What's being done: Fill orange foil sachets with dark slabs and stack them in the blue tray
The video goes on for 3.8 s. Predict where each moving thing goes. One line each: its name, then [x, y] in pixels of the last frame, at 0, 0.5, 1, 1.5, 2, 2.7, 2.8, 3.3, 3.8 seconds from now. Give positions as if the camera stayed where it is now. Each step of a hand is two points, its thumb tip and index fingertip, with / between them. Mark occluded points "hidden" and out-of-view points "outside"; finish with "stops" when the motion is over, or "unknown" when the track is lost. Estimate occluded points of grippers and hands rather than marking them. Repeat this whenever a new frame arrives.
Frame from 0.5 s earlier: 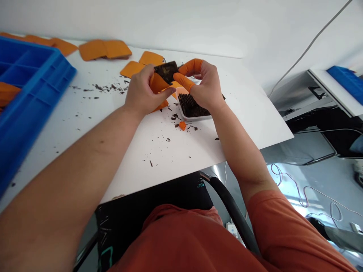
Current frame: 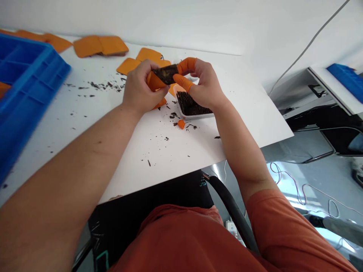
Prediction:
orange foil sachet: [156, 82] [160, 85] [157, 82] [154, 84] [157, 85] [156, 87] [156, 88] [155, 73] hidden
left hand: [168, 89]/[160, 75] [171, 93]/[166, 85] [168, 89]/[163, 85] [168, 86]/[163, 84] [168, 90]/[165, 87] [166, 94]/[164, 90] [167, 92]/[167, 88] [162, 72]/[167, 58] [167, 80]/[175, 80]
right hand: [170, 76]/[174, 77] [175, 85]/[174, 85] [163, 77]/[171, 84] [176, 84]/[161, 80] [174, 90]/[160, 85] [168, 95]/[156, 88] [169, 96]/[157, 87] [170, 87]/[156, 65] [170, 84]/[170, 70]

